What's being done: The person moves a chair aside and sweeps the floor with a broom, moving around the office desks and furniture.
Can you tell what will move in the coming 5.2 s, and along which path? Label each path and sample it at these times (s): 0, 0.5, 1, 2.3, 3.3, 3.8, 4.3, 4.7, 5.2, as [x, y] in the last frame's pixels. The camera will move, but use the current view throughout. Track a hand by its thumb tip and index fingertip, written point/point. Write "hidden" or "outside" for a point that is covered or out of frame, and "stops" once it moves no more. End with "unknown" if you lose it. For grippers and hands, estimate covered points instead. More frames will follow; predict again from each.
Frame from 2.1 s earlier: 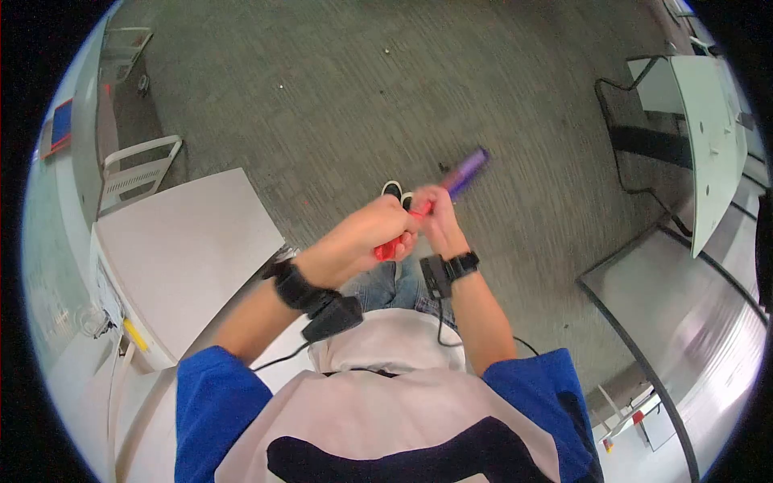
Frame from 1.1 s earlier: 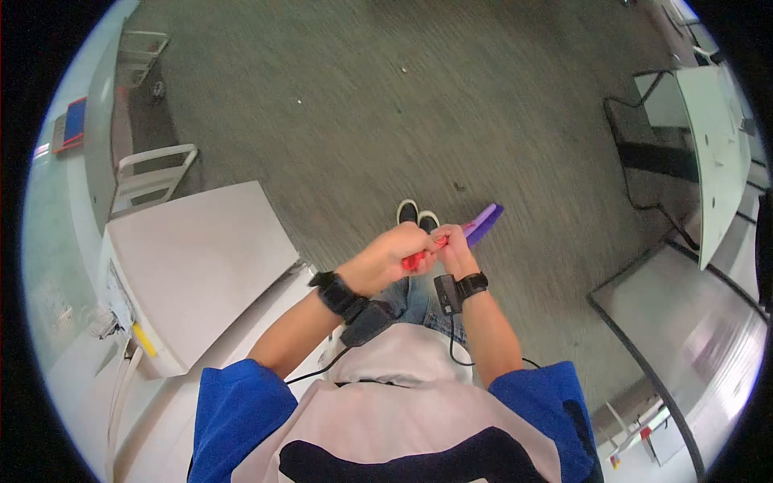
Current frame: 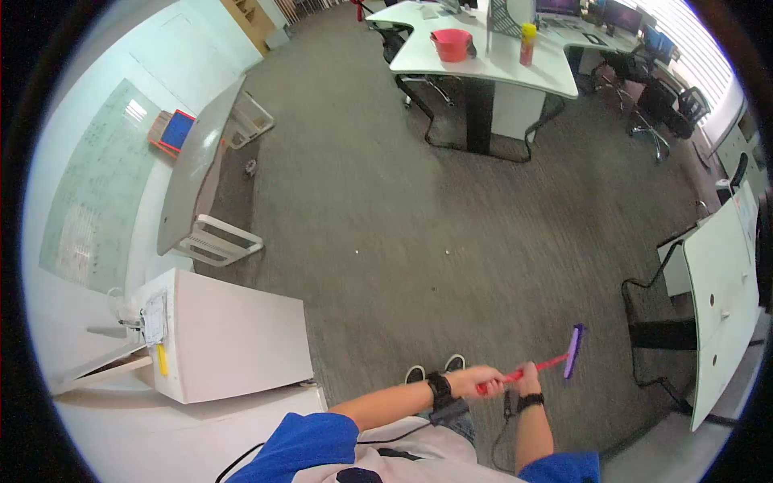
broom with red handle and purple head: [531, 369] [464, 321] [501, 316] [547, 283] [600, 236] [622, 245] [641, 278] [634, 274] [614, 247]
left hand: [504, 381]/[500, 383] [438, 353]/[436, 360] [480, 355]/[473, 358] [527, 290]/[525, 290] [612, 239]/[608, 254] [612, 260]/[610, 264] [633, 290]/[629, 292] [621, 267]/[619, 271] [616, 218]/[616, 227]
right hand: [519, 364]/[520, 366] [446, 326]/[451, 329] [485, 320]/[490, 324] [531, 288]/[531, 291] [577, 244]/[577, 248] [633, 261]/[630, 265] [635, 284]/[628, 283] [627, 292]/[607, 293] [595, 249]/[592, 251]

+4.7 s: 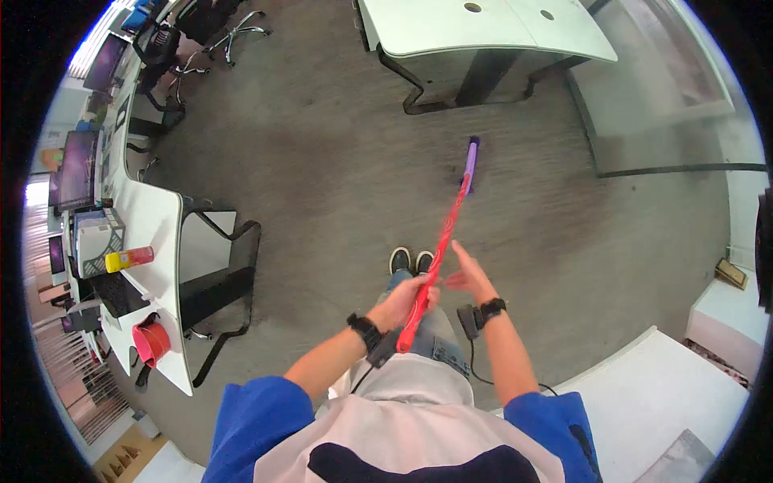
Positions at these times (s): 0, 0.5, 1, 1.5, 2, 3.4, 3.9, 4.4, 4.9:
broom with red handle and purple head: [443, 244] [393, 248] [338, 310] [475, 253] [449, 270] [407, 266] [471, 264] [479, 287] [406, 272]
left hand: [431, 276]/[437, 281] [367, 304]/[381, 307] [328, 384]/[342, 388] [452, 295]/[458, 302] [418, 307]/[426, 314] [375, 299]/[365, 303] [441, 308]/[432, 307] [453, 306]/[445, 306] [374, 312]/[374, 321]
right hand: [459, 241]/[452, 263] [386, 247]/[387, 247] [334, 315]/[334, 316] [471, 244]/[469, 247] [436, 268]/[437, 271] [389, 261]/[384, 264] [455, 263]/[454, 267] [463, 279]/[464, 285] [386, 269]/[391, 273]

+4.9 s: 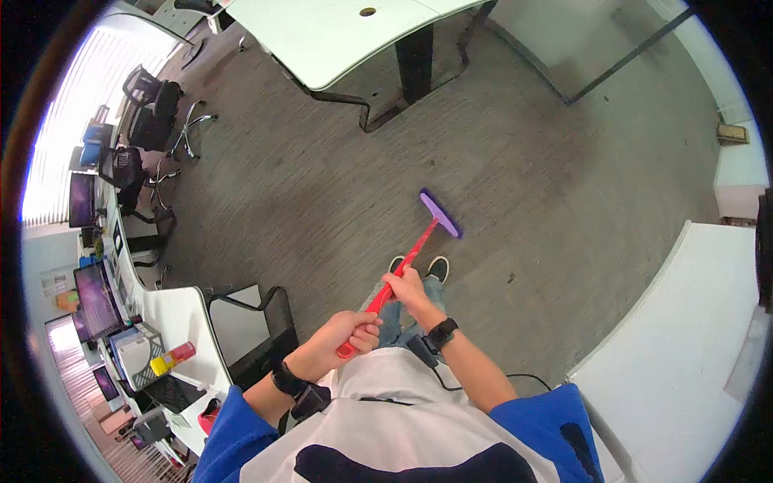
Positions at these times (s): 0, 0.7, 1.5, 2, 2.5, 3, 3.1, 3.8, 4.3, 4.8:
broom with red handle and purple head: [400, 270] [268, 293] [264, 170] [249, 137] [184, 98] [180, 58] [176, 50] [153, 29] [153, 15] [163, 2]
left hand: [375, 316]/[378, 324] [297, 279]/[297, 281] [287, 180]/[287, 184] [271, 154]/[271, 159] [196, 101]/[201, 102] [191, 61]/[192, 61] [186, 54]/[187, 55] [161, 31]/[162, 32] [161, 18]/[161, 18] [169, 4]/[170, 5]
right hand: [386, 276]/[393, 278] [264, 338]/[268, 336] [269, 199]/[271, 200] [241, 174]/[252, 172] [176, 109]/[180, 110] [173, 60]/[175, 62] [170, 52]/[171, 54] [146, 27]/[146, 30] [147, 10]/[147, 13] outside/[159, 1]

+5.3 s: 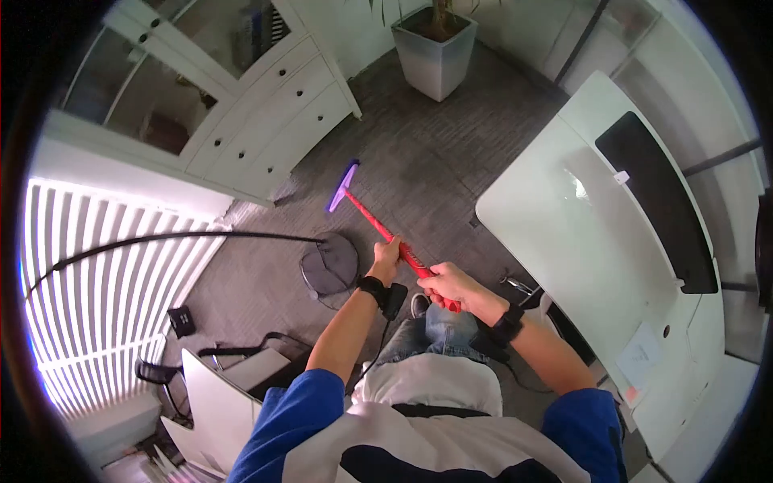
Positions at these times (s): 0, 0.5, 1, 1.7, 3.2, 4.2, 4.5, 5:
broom with red handle and purple head: [389, 238] [374, 145] [423, 158] [348, 150] [330, 302] [243, 326] [253, 347] [259, 403]
left hand: [400, 236]/[403, 243] [383, 161]/[384, 163] [442, 194]/[444, 199] [363, 172]/[365, 174] [306, 328]/[311, 328] [235, 347]/[237, 340] [247, 374]/[248, 368] [252, 432]/[255, 430]
right hand: [420, 282]/[429, 287] [383, 166]/[384, 168] [446, 185]/[444, 185] [364, 171]/[363, 169] [346, 289]/[347, 292] [252, 316]/[258, 316] [266, 338]/[271, 338] [281, 403]/[282, 404]

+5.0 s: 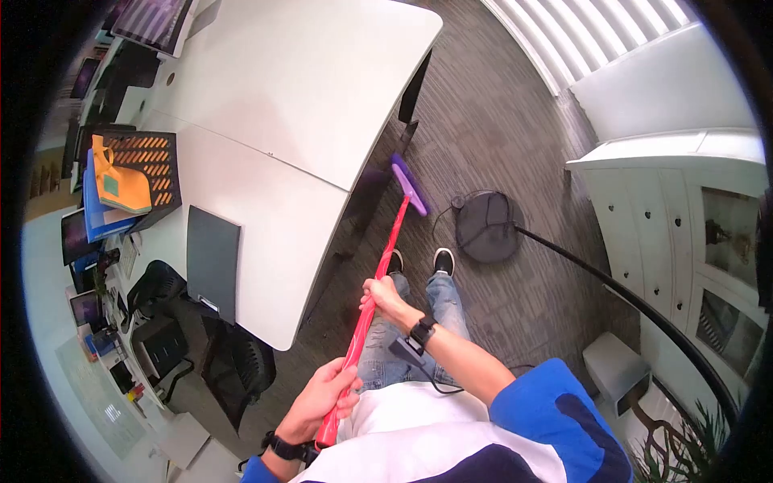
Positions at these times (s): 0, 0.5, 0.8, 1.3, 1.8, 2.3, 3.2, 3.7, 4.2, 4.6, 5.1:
broom with red handle and purple head: [378, 281] [437, 231] [429, 231] [361, 301] [353, 382] [360, 355] [329, 375] [321, 394] [304, 422] [338, 413] [469, 263]
left hand: [356, 368]/[360, 371] [409, 288]/[410, 294] [406, 273]/[409, 277] [334, 364]/[337, 366] [333, 443]/[340, 440] [330, 417]/[334, 421] [299, 421]/[302, 422] [298, 445]/[307, 444] [286, 468]/[290, 470] [304, 466]/[312, 470] [451, 374]/[457, 366]
right hand: [367, 283]/[368, 288] [438, 208]/[438, 216] [428, 216]/[429, 221] [363, 292]/[374, 288] [356, 362]/[357, 367] [362, 340]/[368, 338] [336, 352]/[340, 359] [326, 382]/[342, 376] [318, 397]/[320, 403] [363, 371]/[362, 377] [479, 240]/[479, 243]

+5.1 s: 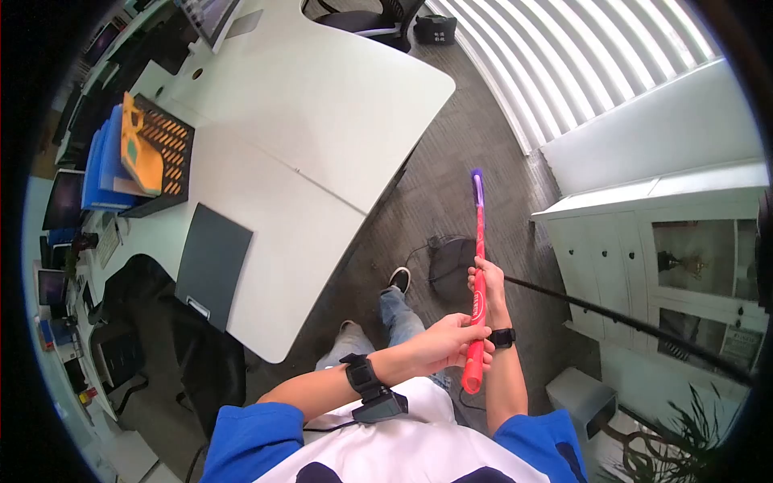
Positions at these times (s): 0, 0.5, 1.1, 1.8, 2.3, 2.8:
broom with red handle and purple head: [479, 266] [522, 160] [518, 54] [502, 10] outside outside
left hand: [487, 328]/[485, 330] [489, 154]/[493, 169] [478, 49]/[480, 51] [492, 7]/[496, 18] outside outside
right hand: [477, 258]/[477, 261] [523, 151]/[522, 156] [515, 49]/[514, 51] [510, 6]/[510, 7] outside outside

